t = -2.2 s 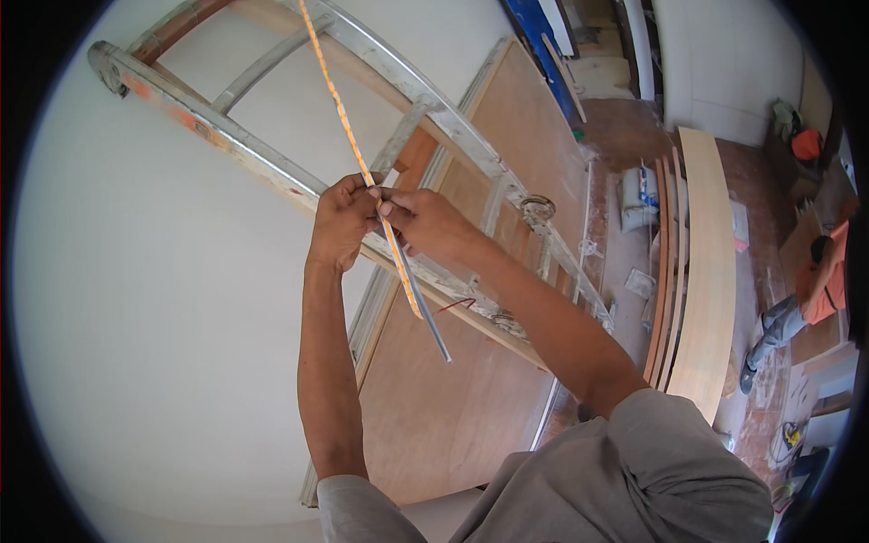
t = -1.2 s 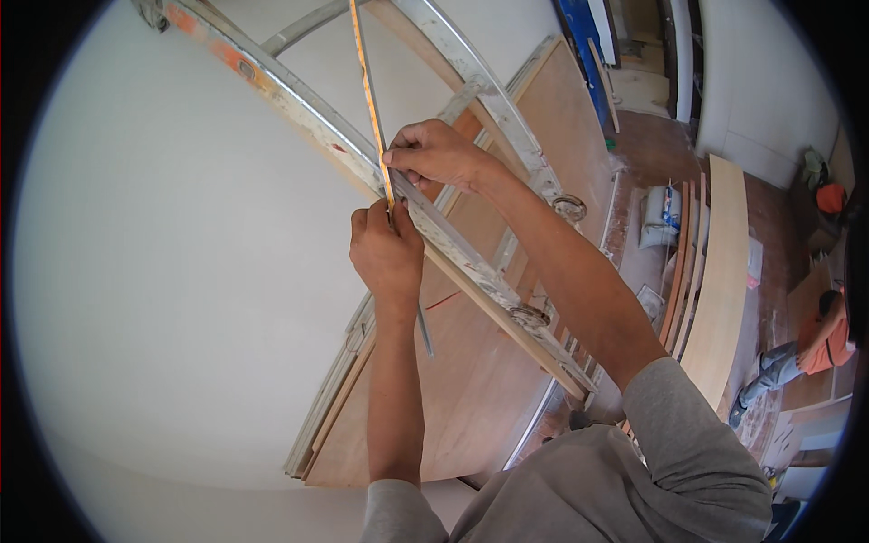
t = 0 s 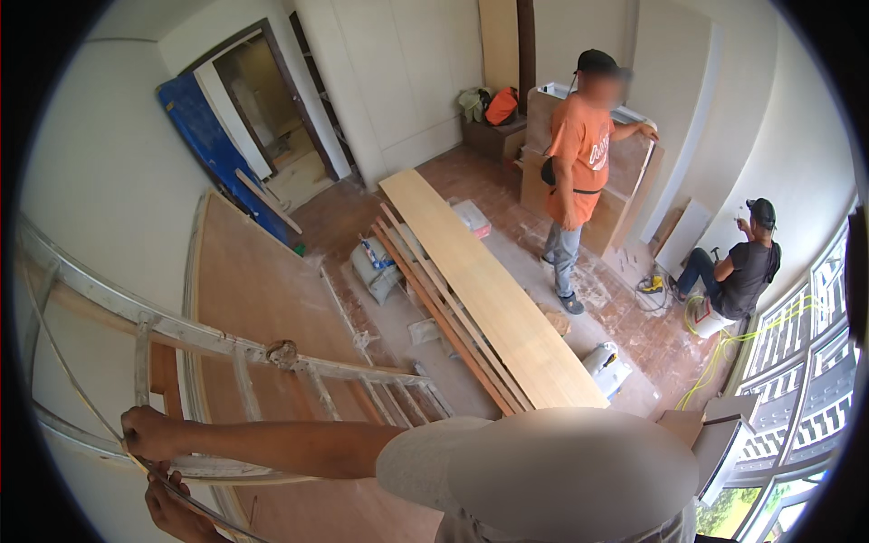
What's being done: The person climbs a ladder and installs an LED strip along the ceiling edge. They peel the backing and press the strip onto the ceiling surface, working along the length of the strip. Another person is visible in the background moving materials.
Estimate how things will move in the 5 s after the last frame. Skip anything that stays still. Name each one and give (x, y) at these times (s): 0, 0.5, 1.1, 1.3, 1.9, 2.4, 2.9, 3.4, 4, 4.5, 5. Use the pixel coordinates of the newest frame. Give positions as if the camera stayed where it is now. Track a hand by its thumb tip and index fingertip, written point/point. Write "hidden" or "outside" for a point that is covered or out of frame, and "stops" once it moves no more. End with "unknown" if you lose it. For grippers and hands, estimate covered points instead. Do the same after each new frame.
yellow-orange LED strip: (79, 390) (118, 416) (113, 401) (117, 405) (112, 397) (120, 398) (119, 399) (140, 417) (148, 420) (147, 418) (154, 430)
thin aluminium channel: (217, 519) hidden hidden hidden hidden hidden hidden hidden hidden hidden (262, 507)
left hand: (147, 473)/(154, 466) (160, 459)/(171, 463) (165, 447)/(175, 452) (165, 445)/(176, 450) (168, 442)/(177, 448) (171, 440)/(183, 447) (172, 439)/(185, 448) (178, 446)/(192, 454) (187, 453)/(200, 457) stops
right hand: (131, 442)/(139, 442) (144, 431)/(148, 436) (141, 425)/(148, 425) (137, 425)/(146, 424) (147, 417)/(151, 419) (145, 416)/(154, 418) (141, 422)/(148, 423) (152, 425)/(155, 423) (166, 437)/(165, 428) (166, 438)/(165, 428) (168, 444)/(165, 432)

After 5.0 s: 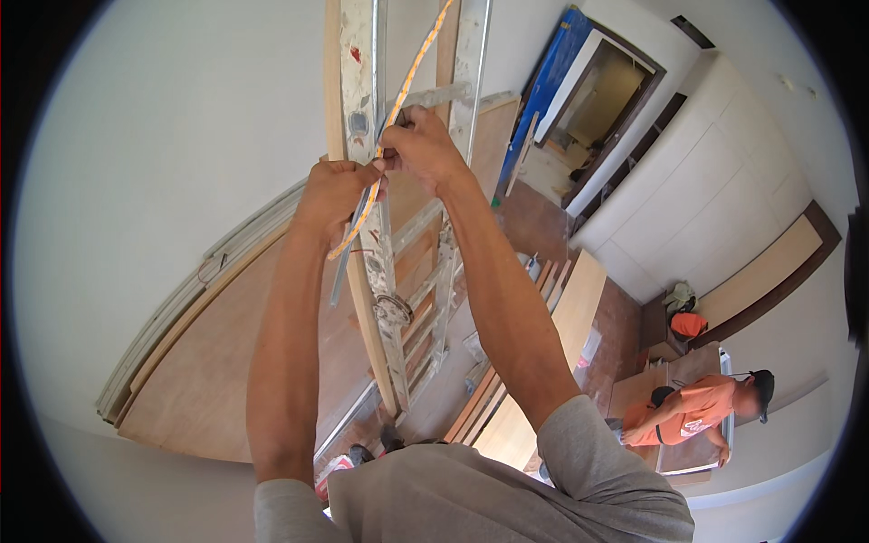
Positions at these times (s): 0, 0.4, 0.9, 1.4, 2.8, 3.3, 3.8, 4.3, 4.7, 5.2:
yellow-orange LED strip: (392, 115) (378, 152) (395, 114) (403, 94) (419, 98) (413, 105) (405, 111) (403, 107) (401, 97) (409, 74)
thin aluminium channel: (345, 261) (349, 252) (350, 245) (322, 250) (361, 265) (358, 275) (352, 272) (351, 269) (347, 262) (346, 255)
left hand: (382, 161)/(381, 176) (332, 288)/(331, 292) (307, 231)/(293, 208) (376, 178)/(367, 172) (390, 120)/(408, 135) (397, 113)/(414, 129) (385, 114)/(400, 129) (385, 105)/(404, 122) (386, 105)/(398, 121) (378, 97)/(402, 120)
right hand: (382, 135)/(387, 129) (382, 137)/(389, 127) (380, 135)/(387, 127) (386, 142)/(391, 134) (389, 145)/(390, 160) (402, 136)/(397, 153) (383, 144)/(378, 160) (380, 141)/(384, 167) (435, 82)/(417, 106) (402, 86)/(395, 104)

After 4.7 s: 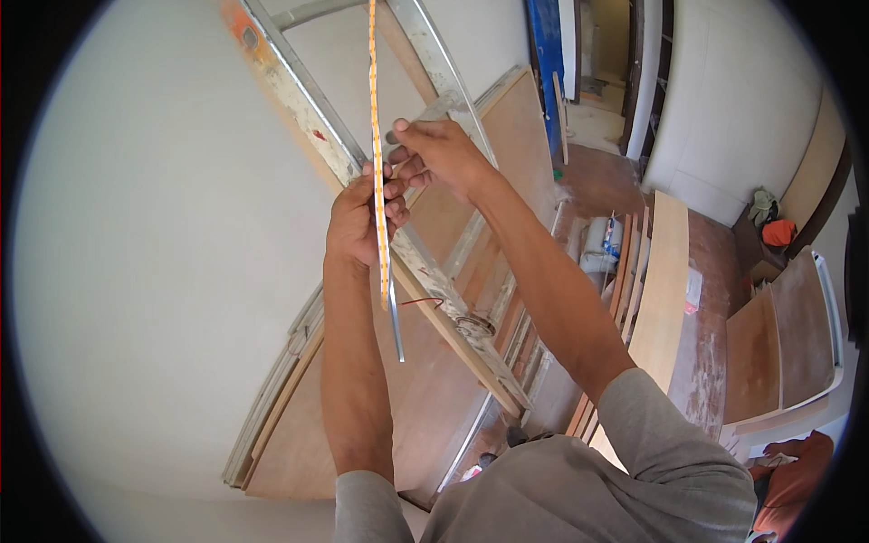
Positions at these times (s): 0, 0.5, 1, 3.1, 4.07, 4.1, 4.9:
yellow-orange LED strip: (376, 149) (372, 126) (373, 112) (390, 71) (387, 77) (386, 77) (384, 62)
thin aluminium channel: (394, 312) (390, 307) hidden (415, 310) (408, 272) (406, 272) (402, 267)
left hand: (367, 163)/(385, 171) (356, 160)/(387, 169) (382, 181)/(374, 190) (383, 78)/(402, 86) (377, 87)/(393, 98) (376, 87)/(393, 98) (383, 84)/(406, 95)
right hand: (396, 121)/(396, 148) (372, 139)/(377, 155) (374, 139)/(383, 157) (398, 160)/(408, 156) (396, 141)/(395, 159) (394, 140)/(394, 159) (394, 65)/(394, 82)

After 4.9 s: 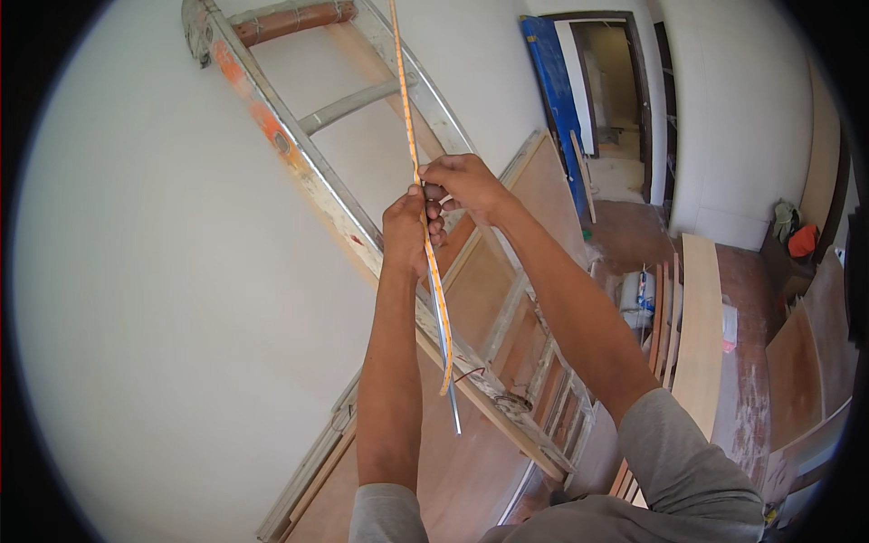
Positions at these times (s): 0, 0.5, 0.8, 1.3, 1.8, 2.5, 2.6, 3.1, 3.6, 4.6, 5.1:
yellow-orange LED strip: (414, 160) (420, 151) (420, 155) (422, 188) (426, 188) (425, 193) (423, 194) (383, 201) (386, 172) (390, 181) (391, 182)
thin aluminium channel: (444, 356) (449, 352) (452, 346) (451, 352) (461, 386) (455, 370) (453, 364) hidden hidden hidden hidden
left hand: (416, 183)/(437, 192) (425, 191)/(433, 201) (423, 197)/(436, 208) (422, 213)/(438, 209) (425, 211)/(438, 207) (422, 209)/(438, 202) (422, 214)/(435, 209) (408, 291)/(386, 259) (402, 268)/(390, 273) (409, 258)/(405, 276) (411, 259)/(407, 274)
right hand: (424, 164)/(425, 179) (418, 173)/(431, 179) (426, 174)/(431, 184) (438, 247)/(450, 228) (439, 241)/(448, 255) (436, 253)/(445, 268) (435, 255)/(440, 267) (398, 255)/(407, 263) (393, 226)/(397, 235) (398, 233)/(398, 233) (404, 230)/(403, 230)

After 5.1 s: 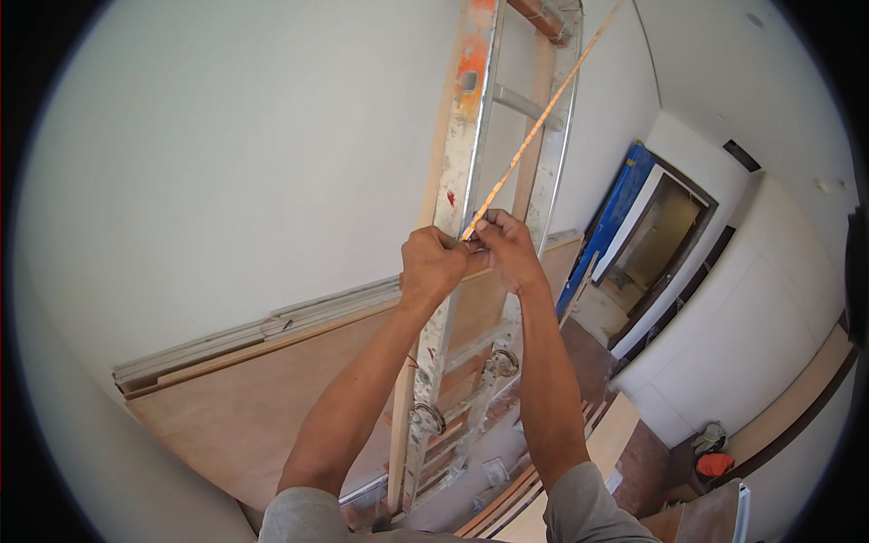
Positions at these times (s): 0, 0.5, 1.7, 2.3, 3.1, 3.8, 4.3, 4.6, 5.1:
yellow-orange LED strip: (501, 181) (500, 181) (502, 190) (500, 192) (489, 210) (477, 227) stops
thin aluminium channel: hidden hidden (443, 292) (408, 336) (392, 359) (393, 359) (391, 364) stops
left hand: (466, 246)/(450, 255) (463, 246)/(450, 252) (465, 253)/(456, 261) (458, 267)/(455, 272) (455, 273)/(450, 282) (443, 288)/(437, 296) (448, 294)/(443, 299) (448, 293)/(442, 299) (454, 289)/(444, 297)
right hand: (479, 221)/(475, 221) (472, 226)/(475, 226) (477, 229)/(474, 232) (467, 232)/(469, 236) (462, 258)/(465, 245) (461, 262)/(463, 258) (454, 271)/(455, 276) stops

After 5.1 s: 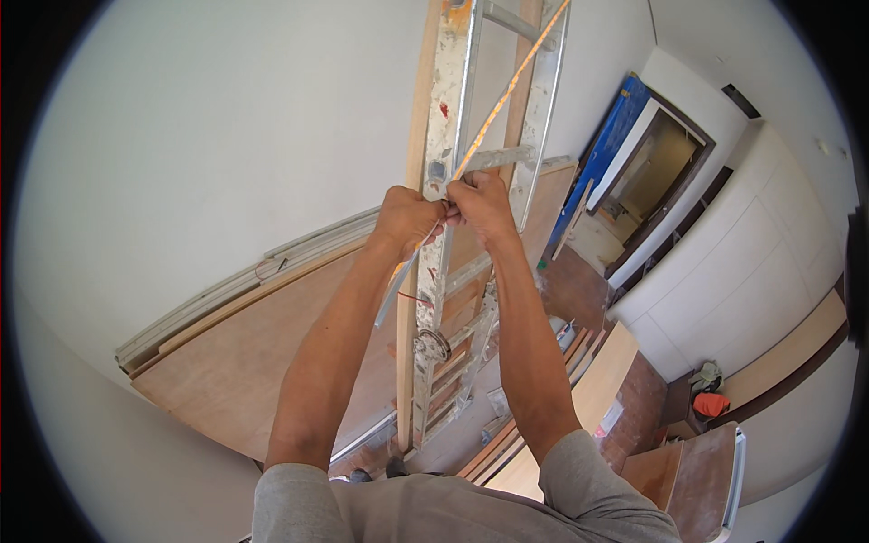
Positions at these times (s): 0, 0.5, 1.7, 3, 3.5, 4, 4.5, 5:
thin aluminium channel: (392, 291) (394, 283) (393, 289) (399, 288) (403, 296) (414, 275) (396, 306) (411, 297)
left hand: (451, 205)/(442, 214) (437, 211)/(433, 225) (453, 177)/(452, 182) (451, 180)/(450, 185) (450, 189)/(453, 188) (443, 185)/(455, 187) (452, 188)/(454, 188) (455, 190)/(456, 196)
right hand: (450, 185)/(449, 192) (448, 179)/(449, 190) (431, 213)/(425, 203) (426, 218)/(426, 217) (430, 220)/(423, 224) (467, 222)/(447, 236) (435, 224)/(428, 237) (474, 174)/(464, 181)

